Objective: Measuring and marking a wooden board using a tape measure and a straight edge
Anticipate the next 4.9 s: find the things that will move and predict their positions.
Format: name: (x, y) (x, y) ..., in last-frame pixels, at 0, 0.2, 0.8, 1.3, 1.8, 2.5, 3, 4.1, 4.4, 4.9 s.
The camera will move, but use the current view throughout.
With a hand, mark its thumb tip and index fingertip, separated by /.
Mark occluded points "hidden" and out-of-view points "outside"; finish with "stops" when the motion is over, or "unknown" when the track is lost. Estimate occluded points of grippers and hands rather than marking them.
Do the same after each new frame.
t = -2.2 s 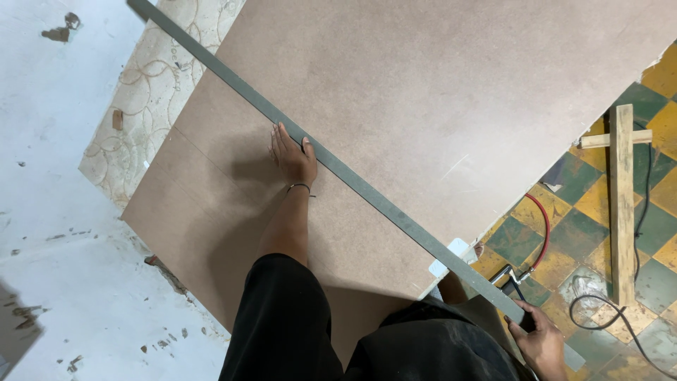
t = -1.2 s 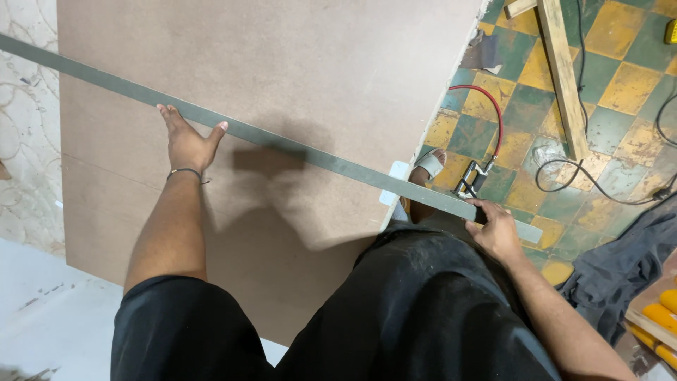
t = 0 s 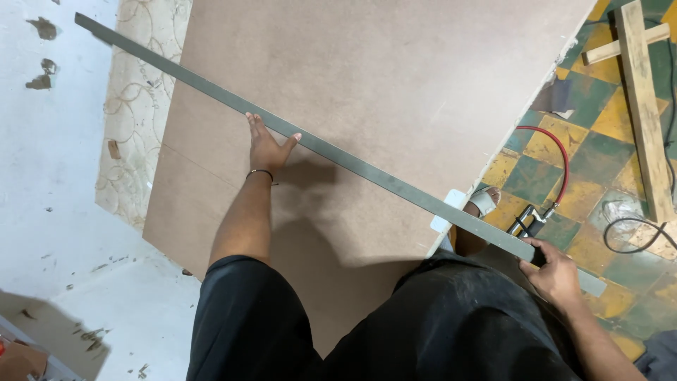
right hand: (523, 264)/(525, 239) (523, 263)/(525, 240) (520, 263)/(524, 242) (520, 265)/(522, 242) (519, 265)/(521, 242) (518, 264)/(521, 241) (519, 261)/(523, 237) (506, 270)/(510, 245) stops

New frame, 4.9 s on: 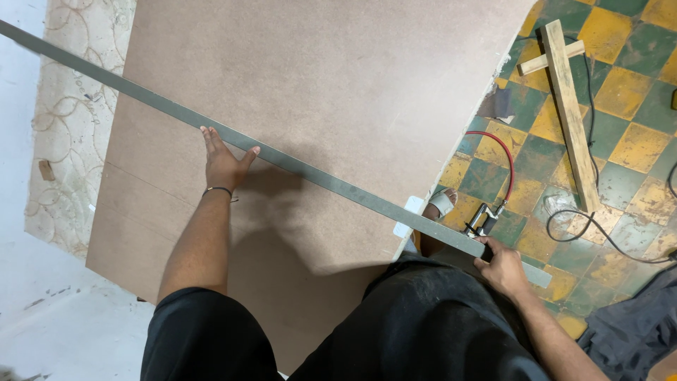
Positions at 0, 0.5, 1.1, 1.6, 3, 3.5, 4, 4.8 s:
long grey metal straight edge: (279, 159) (289, 164) (290, 164) (288, 164) (291, 160) (280, 157) (234, 139) (206, 135)
black pencil: (475, 231) (477, 232) (477, 234) (475, 235) (491, 224) (408, 182) (245, 125) (115, 80)
left hand: (259, 148)/(211, 129) (262, 151)/(214, 133) (263, 151)/(215, 133) (264, 151)/(216, 134) (265, 153)/(221, 131) (264, 151)/(211, 128) (257, 151)/(209, 130) (246, 154)/(202, 136)
right hand: (475, 262)/(476, 240) (483, 259)/(481, 239) (482, 259)/(481, 240) (482, 259)/(481, 240) (482, 253)/(489, 231) (432, 185)/(418, 178) (248, 128)/(245, 126) (114, 75)/(109, 80)

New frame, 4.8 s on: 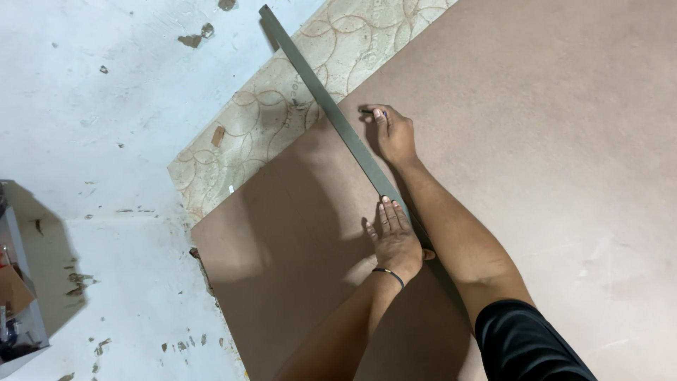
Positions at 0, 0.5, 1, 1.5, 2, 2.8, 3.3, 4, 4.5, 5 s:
long grey metal straight edge: (400, 208) (400, 206) (398, 207) (404, 214) (414, 226) (441, 253) (460, 304) (454, 303) (435, 296) (437, 293)
black pencil: (369, 111) (356, 110) (354, 113) (400, 173) outside outside outside outside outside outside
left hand: (424, 256)/(395, 206) (423, 247)/(395, 202) (423, 246)/(394, 202) (429, 256)/(396, 205) (431, 250)/(391, 199) (412, 230)/(391, 191) (448, 311)/(433, 282) (462, 317)/(439, 278) (434, 298)/(415, 260) (435, 295)/(417, 258)
right hand: (373, 108)/(363, 107) (356, 112)/(352, 108) (352, 119)/(349, 113) (396, 186)/(394, 169) outside outside outside outside outside outside

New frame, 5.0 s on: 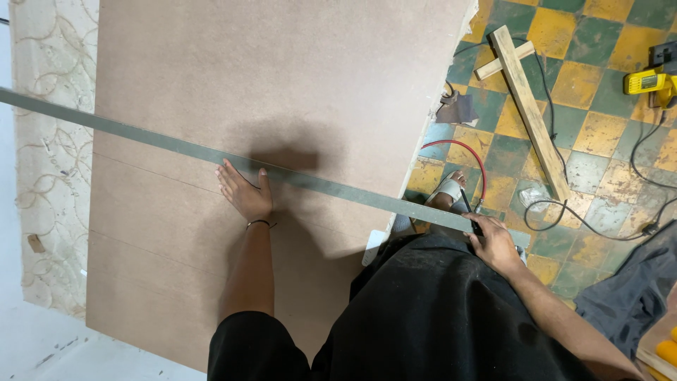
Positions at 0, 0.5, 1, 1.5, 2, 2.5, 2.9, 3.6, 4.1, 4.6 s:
long grey metal straight edge: (254, 168) (253, 167) (252, 166) (274, 179) (266, 174) (264, 175) (264, 174) (263, 165) stops
black pencil: (467, 202) (465, 198) (464, 194) (489, 212) (487, 211) (482, 207) (483, 207) (479, 203) (474, 207) (471, 209)
left hand: (264, 173)/(226, 162) (263, 170)/(224, 160) (262, 169)/(222, 160) (226, 169)/(200, 164) (214, 167)/(192, 158) (208, 169)/(187, 160) (209, 167)/(186, 160) (207, 155)/(180, 147) stops
right hand: (469, 234)/(465, 213) (469, 231)/(465, 211) (469, 225)/(463, 203) (493, 243)/(489, 222) (491, 243)/(488, 224) (486, 238)/(483, 219) (486, 239)/(482, 218) (475, 236)/(479, 216) (472, 238)/(475, 218) (471, 240)/(473, 218)

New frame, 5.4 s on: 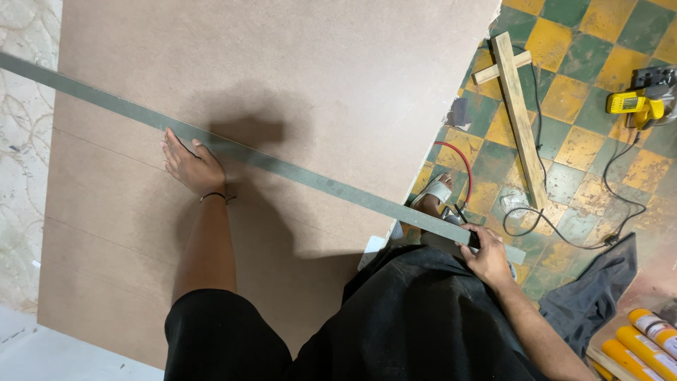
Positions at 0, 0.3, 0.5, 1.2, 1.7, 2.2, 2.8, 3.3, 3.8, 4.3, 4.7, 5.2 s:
long grey metal straight edge: (252, 158) (252, 158) (255, 164) (252, 164) (255, 165) (264, 169) (228, 161) (198, 150) (180, 146) (173, 143) (177, 142) (198, 148)
black pencil: (462, 216) (464, 215) (464, 214) (465, 211) (466, 212) (483, 201) (308, 168) (197, 135) (116, 114) (71, 103) (63, 102) (138, 122)
left hand: (196, 143)/(167, 131) (198, 142)/(169, 131) (197, 152)/(173, 141) (194, 156)/(171, 146) (198, 152)/(171, 143) (220, 160)/(182, 148) (215, 157)/(162, 144) (218, 155)/(169, 143) (211, 151)/(164, 142) (213, 148)/(162, 141) (226, 151)/(171, 142) (224, 154)/(174, 143)
right hand: (458, 245)/(462, 223) (462, 244)/(464, 221) (465, 245)/(468, 226) (470, 242)/(470, 222) (467, 243)/(469, 223) (468, 227)/(479, 209) (318, 174)/(302, 169) (197, 138)/(192, 139) (115, 121)/(115, 123) (77, 109)/(73, 109) (67, 111)/(63, 108) (142, 129)/(136, 131)

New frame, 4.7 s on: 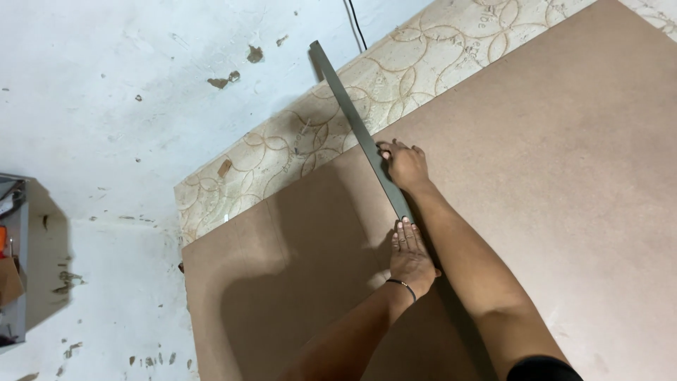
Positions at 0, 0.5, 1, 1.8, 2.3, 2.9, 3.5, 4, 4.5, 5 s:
long grey metal straight edge: (417, 233) (426, 253) (406, 286) (490, 362) (499, 306) (532, 315) (575, 347) outside outside outside
black pencil: (388, 147) (435, 226) outside outside outside outside outside outside outside outside
left hand: (443, 277)/(413, 228) (438, 276)/(416, 233) (409, 291)/(381, 246) (447, 290)/(422, 264) outside outside/(537, 337) (538, 279)/(518, 245) (514, 294)/(514, 264) (534, 290)/(546, 265) (543, 292)/(555, 265)
right hand: (385, 155)/(383, 148) (433, 234)/(424, 226) outside outside outside outside outside outside outside outside

